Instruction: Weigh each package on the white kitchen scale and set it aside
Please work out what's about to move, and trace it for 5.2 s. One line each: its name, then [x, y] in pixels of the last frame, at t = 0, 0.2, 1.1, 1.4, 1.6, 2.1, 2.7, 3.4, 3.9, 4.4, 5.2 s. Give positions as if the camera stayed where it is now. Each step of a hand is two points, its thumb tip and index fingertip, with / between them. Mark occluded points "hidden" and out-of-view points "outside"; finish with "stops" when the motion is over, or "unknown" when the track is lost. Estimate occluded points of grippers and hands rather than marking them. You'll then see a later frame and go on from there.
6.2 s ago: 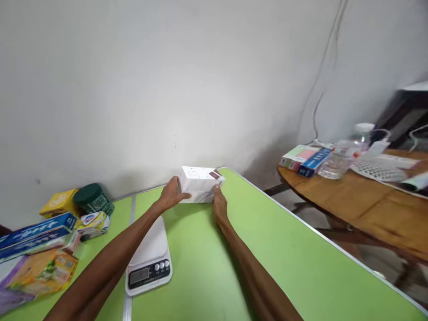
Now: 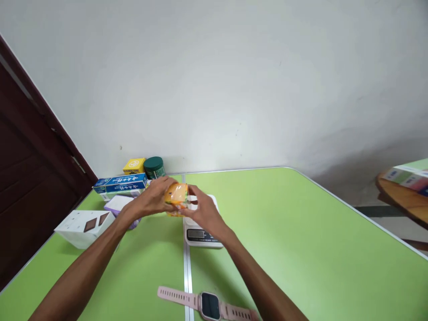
orange tissue pack: [177, 198] [200, 198] [203, 204] [203, 204] [203, 204] [203, 203] [240, 175] [244, 170] stops
purple tissue pack: [120, 208] [120, 208] [120, 208] [120, 208] [120, 208] [120, 208] [120, 208] [120, 208] [120, 208] [122, 211] [152, 209]
left hand: [178, 209]/[179, 192] [198, 206]/[201, 189] [169, 208]/[172, 204] [175, 211]/[174, 205] [178, 214]/[174, 203] [177, 208]/[174, 199] [217, 183]/[214, 173] [195, 209]/[194, 197] [154, 222]/[160, 223] [161, 223]/[162, 220] [156, 219]/[148, 206]
right hand: [178, 210]/[181, 191] [202, 207]/[201, 190] [236, 213]/[232, 214] [229, 215]/[232, 213] [214, 217]/[225, 201] [198, 210]/[205, 195] [235, 177]/[242, 169] [238, 172]/[246, 167] [146, 211]/[151, 196] [126, 218]/[130, 201] [158, 218]/[164, 195]

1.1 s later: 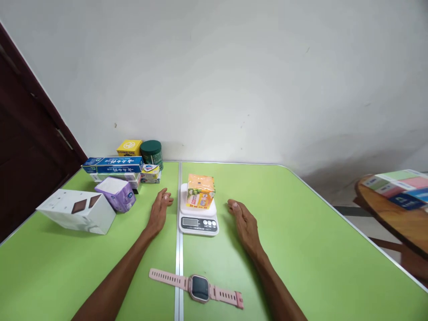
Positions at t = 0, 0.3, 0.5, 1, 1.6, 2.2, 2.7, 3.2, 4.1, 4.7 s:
orange tissue pack: [200, 192] [200, 192] [200, 192] [201, 191] [238, 166] [242, 162] [238, 162] stops
purple tissue pack: [116, 193] [116, 193] [116, 193] [116, 193] [116, 193] [116, 193] [116, 193] [114, 194] [149, 193] [203, 191]
left hand: [165, 194]/[167, 189] [171, 196]/[170, 191] [174, 200]/[169, 189] [173, 194]/[170, 185] [216, 172]/[215, 162] [192, 196]/[191, 185] [149, 207]/[154, 208] [155, 208]/[156, 205] [152, 204]/[143, 190] [188, 206]/[176, 187]
right hand: [233, 203]/[227, 203] [226, 205]/[227, 202] [211, 206]/[222, 191] [196, 198]/[204, 183] [234, 169]/[241, 161] [237, 164]/[245, 159] [141, 195]/[147, 180] [118, 201]/[123, 184] [154, 204]/[161, 180] [211, 204]/[216, 188]

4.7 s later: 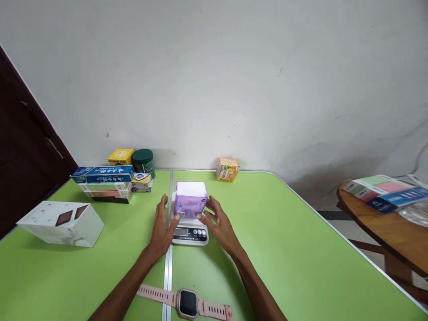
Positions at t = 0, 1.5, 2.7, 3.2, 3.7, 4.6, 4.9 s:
white box with brown squares: [64, 224] [64, 224] [64, 224] [64, 224] [91, 211] [190, 196] [188, 192]
purple tissue pack: [191, 200] [250, 168] [248, 164] stops
left hand: [177, 214]/[165, 196] [231, 169]/[216, 157] [221, 195]/[211, 177] [13, 221]/outside [68, 226]/[75, 217] [165, 204]/[159, 189] [177, 202]/[165, 184]
right hand: [199, 212]/[205, 195] [251, 179]/[254, 174] [245, 192]/[246, 189] [98, 238]/[109, 209] [104, 235]/[119, 202] [217, 208]/[213, 192] [209, 208]/[210, 193]

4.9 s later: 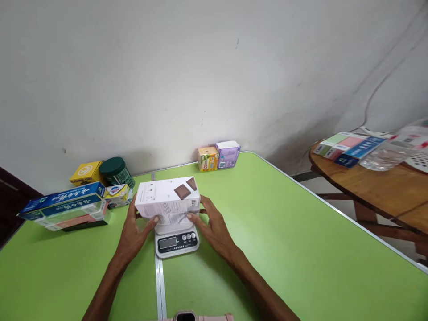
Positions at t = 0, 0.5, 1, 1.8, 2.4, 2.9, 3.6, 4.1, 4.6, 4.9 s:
white box with brown squares: [168, 199] [206, 181] [226, 164] stops
blue toothpaste box: [62, 202] [62, 202] [62, 202] [62, 202] [76, 201] [84, 200] [81, 212] [136, 209] [167, 212] [168, 213]
left hand: [155, 215]/[141, 196] [197, 196]/[188, 173] [219, 174]/[209, 162] [152, 225]/[141, 208] [26, 230]/[47, 221] [42, 221]/[68, 212] [28, 225]/[49, 222] [82, 237]/[95, 218] [129, 228]/[131, 216] [122, 228]/[125, 216]
right hand: [190, 214]/[191, 195] [223, 193]/[224, 177] [236, 172]/[237, 164] [217, 207]/[221, 197] unknown

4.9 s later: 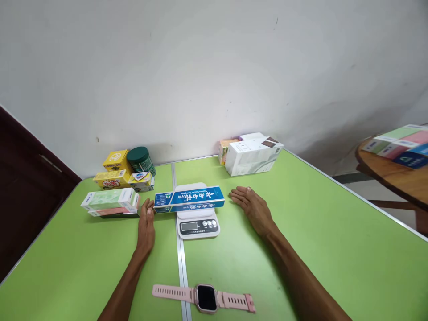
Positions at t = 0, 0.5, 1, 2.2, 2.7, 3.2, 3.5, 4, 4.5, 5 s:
blue toothpaste box: [189, 200] [186, 200] [261, 180] stops
light green toothpaste box: [110, 200] [110, 200] [110, 200] [110, 200] [111, 200] [139, 190] [190, 199] [192, 201] [192, 201] [246, 181]
left hand: [148, 208]/[149, 199] [161, 212]/[155, 197] [249, 197]/[221, 178] [111, 215]/[88, 211] [86, 211]/[85, 205] [112, 221]/[108, 202] [167, 230]/[162, 207] [159, 222]/[153, 205] [169, 227]/[158, 205] [233, 214]/[213, 183]
right hand: [246, 186]/[236, 189] [225, 201]/[220, 192] [309, 178]/[301, 172] [253, 208]/[254, 193] [125, 206]/[134, 190] [155, 199]/[165, 178] [208, 208]/[213, 188] [235, 203]/[231, 196] [221, 210]/[219, 196] [282, 185]/[278, 173]

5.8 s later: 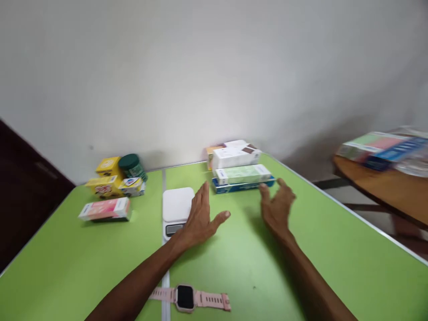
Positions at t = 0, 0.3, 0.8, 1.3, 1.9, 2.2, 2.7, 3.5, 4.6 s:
pink toothpaste box: [105, 210] [105, 210] [106, 210] [143, 195] [178, 203] [178, 203] [186, 197] [242, 168] [242, 168]
black and silver box: [109, 219] [109, 219] [109, 219] [109, 219] [109, 219] [109, 219] [109, 219] [109, 219] [114, 204]
left hand: [228, 214]/[207, 183] [119, 214]/[90, 206] [89, 217]/[88, 215] [121, 225]/[118, 209] [146, 222]/[144, 209] [145, 221]/[143, 208] [167, 229]/[157, 206] [233, 191]/[215, 171] [92, 215]/[92, 206]
right hand: [264, 185]/[275, 175] [181, 205]/[185, 186] [105, 217]/[123, 201] [150, 203]/[168, 185] [210, 204]/[214, 196] [211, 204]/[210, 200] [207, 207]/[211, 189] [267, 168]/[276, 163] [119, 215]/[140, 196]

